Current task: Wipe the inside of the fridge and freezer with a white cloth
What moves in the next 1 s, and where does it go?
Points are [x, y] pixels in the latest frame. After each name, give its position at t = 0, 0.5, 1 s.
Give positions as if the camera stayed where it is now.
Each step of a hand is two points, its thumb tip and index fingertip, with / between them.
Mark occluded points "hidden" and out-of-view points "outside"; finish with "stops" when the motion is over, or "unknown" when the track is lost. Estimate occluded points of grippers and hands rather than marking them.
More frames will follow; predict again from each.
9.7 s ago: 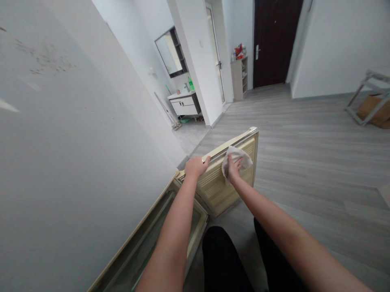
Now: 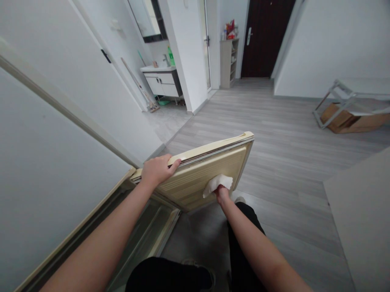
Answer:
white cloth: [218, 183] [220, 184] [225, 172]
right hand: [219, 179]/[219, 179] [224, 178]/[225, 175] [213, 178]/[227, 169]

